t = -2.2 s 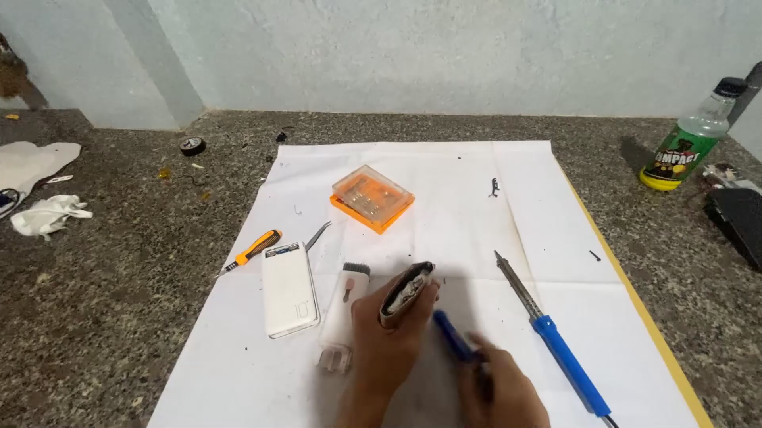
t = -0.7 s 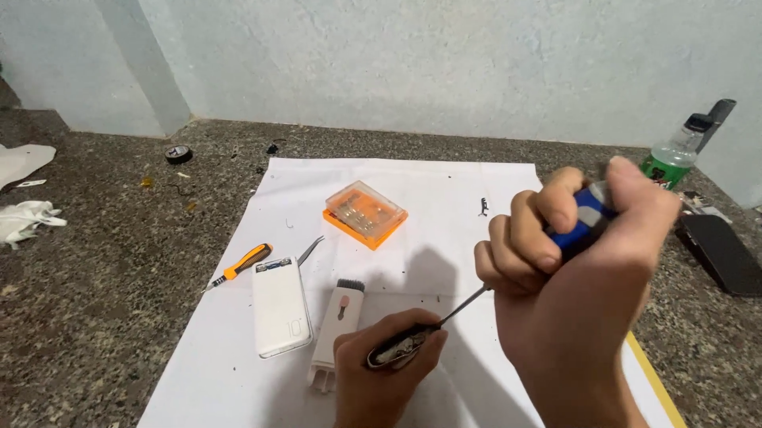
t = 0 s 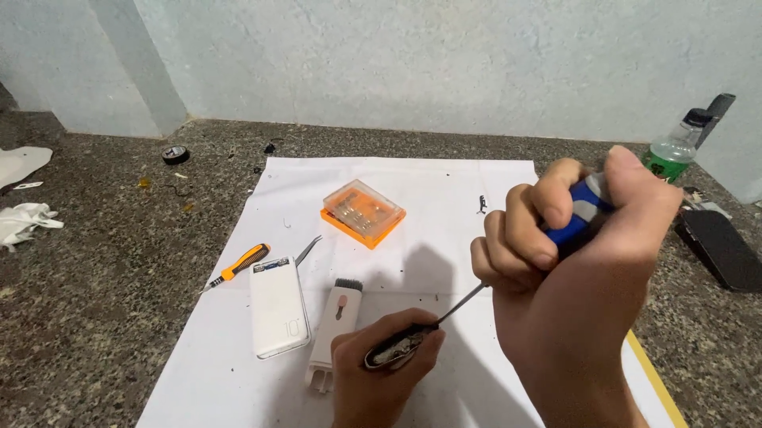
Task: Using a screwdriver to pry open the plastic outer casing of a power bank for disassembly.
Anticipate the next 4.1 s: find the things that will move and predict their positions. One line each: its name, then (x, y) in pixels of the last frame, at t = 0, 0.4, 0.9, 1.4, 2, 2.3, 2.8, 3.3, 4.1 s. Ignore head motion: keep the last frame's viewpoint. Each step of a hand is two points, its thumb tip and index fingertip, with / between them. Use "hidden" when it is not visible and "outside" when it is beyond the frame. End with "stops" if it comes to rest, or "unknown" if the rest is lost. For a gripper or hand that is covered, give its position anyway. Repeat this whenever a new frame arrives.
blue-handled screwdriver: (569, 228) (553, 233) (568, 226) (556, 229) (547, 232) (576, 229) (551, 226) (468, 239) (449, 228)
right hand: (607, 160)/(564, 228) (582, 167)/(540, 255) (603, 156)/(567, 232) (592, 163)/(551, 238) (574, 168)/(535, 256) (607, 164)/(566, 245) (588, 145)/(537, 237) (485, 134)/(424, 182) (431, 111)/(425, 186)

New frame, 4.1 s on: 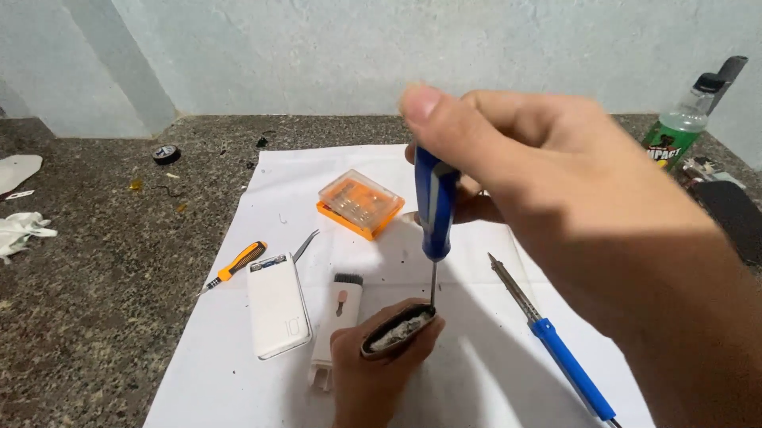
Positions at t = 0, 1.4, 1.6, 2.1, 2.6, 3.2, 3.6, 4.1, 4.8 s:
blue-handled screwdriver: (436, 224) (455, 221) (446, 226) (429, 223) (459, 221) (451, 212) (446, 220) (445, 223) (458, 218)
left hand: (438, 327)/(426, 310) (435, 323)/(426, 307) (433, 322)/(423, 304) (436, 322)/(426, 304) (429, 317)/(423, 305) (429, 318)/(416, 299) (426, 317)/(417, 300) (429, 319)/(417, 301) (432, 323)/(422, 304)
right hand: (407, 90)/(407, 178) (465, 94)/(436, 158) (443, 69)/(460, 157) (394, 116)/(374, 174) (461, 113)/(467, 172) (451, 100)/(410, 146) (428, 104)/(396, 190) (441, 121)/(427, 169) (474, 105)/(449, 148)

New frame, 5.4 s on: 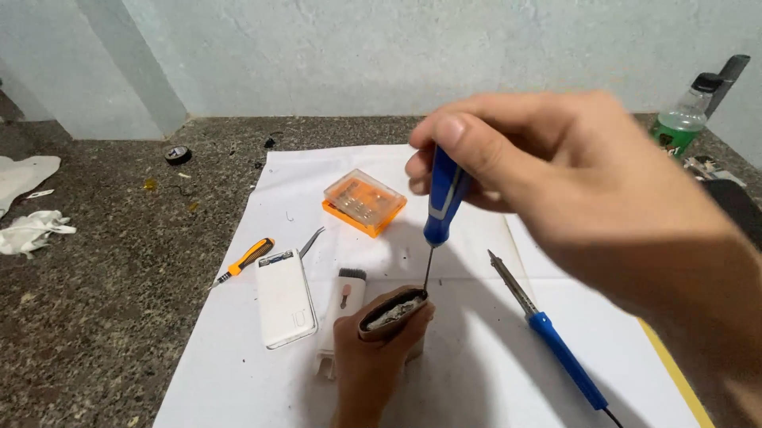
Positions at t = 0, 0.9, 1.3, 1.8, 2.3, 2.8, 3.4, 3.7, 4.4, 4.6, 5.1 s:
blue-handled screwdriver: (441, 214) (445, 212) (425, 219) (440, 215) (428, 214) (437, 217) (464, 212) (444, 213) (428, 214) (430, 216) (438, 211)
right hand: (439, 125)/(400, 154) (445, 111)/(435, 160) (402, 133)/(387, 166) (432, 93)/(426, 162) (408, 115)/(376, 143) (409, 96)/(390, 196) (481, 75)/(463, 153) (438, 113)/(424, 153) (404, 117)/(388, 149) (411, 112)/(396, 176) (440, 103)/(397, 130)

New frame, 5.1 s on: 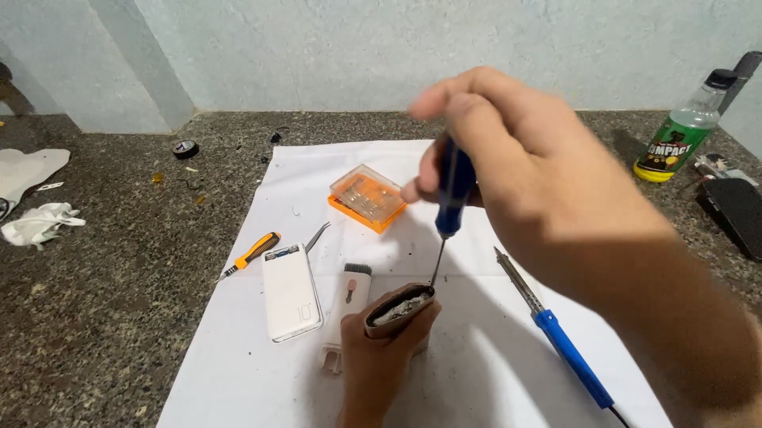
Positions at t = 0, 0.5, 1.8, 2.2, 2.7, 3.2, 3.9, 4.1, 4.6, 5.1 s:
blue-handled screwdriver: (451, 207) (434, 218) (461, 212) (456, 213) (458, 207) (482, 212) (451, 209) (428, 212) (430, 211) (455, 208)
right hand: (456, 97)/(410, 125) (404, 122)/(399, 160) (466, 100)/(454, 182) (449, 117)/(413, 142) (465, 80)/(434, 184) (519, 111)/(489, 169) (455, 113)/(443, 152) (383, 94)/(380, 189) (404, 114)/(382, 158) (452, 95)/(427, 124)

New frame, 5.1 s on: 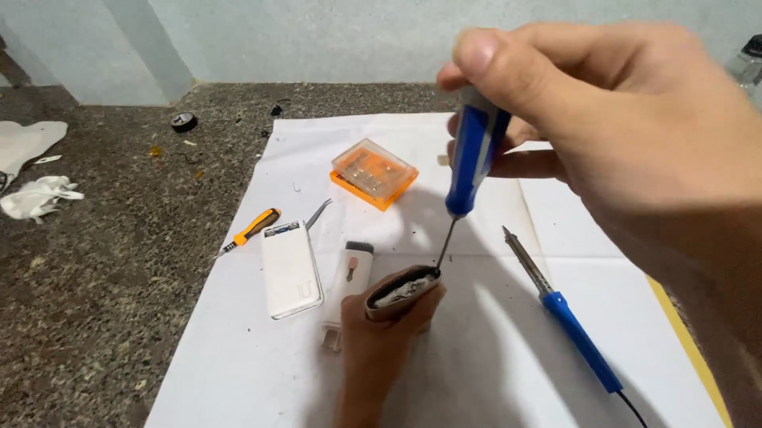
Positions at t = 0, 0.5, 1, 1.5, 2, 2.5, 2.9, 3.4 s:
blue-handled screwdriver: (466, 178) (465, 175) (476, 176) (465, 171) (480, 172) (478, 185) (467, 183) (468, 177)
right hand: (468, 42)/(436, 80) outside/(455, 127) (486, 53)/(422, 105) (480, 35)/(449, 72) (488, 3)/(471, 123) (492, 67)/(431, 134) (433, 29)/(437, 134) (488, 54)/(468, 76)

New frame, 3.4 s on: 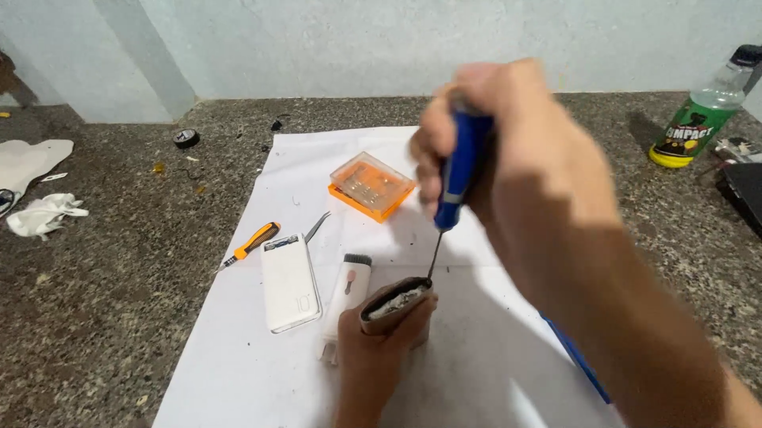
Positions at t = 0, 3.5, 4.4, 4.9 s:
blue-handled screwdriver: (451, 199) hidden hidden (457, 125)
open-ended gray power bank: (396, 309) (408, 274) (420, 272) (405, 281)
left hand: (432, 302)/(425, 292) (436, 270)/(441, 267) (441, 260)/(446, 273) (427, 291)/(426, 235)

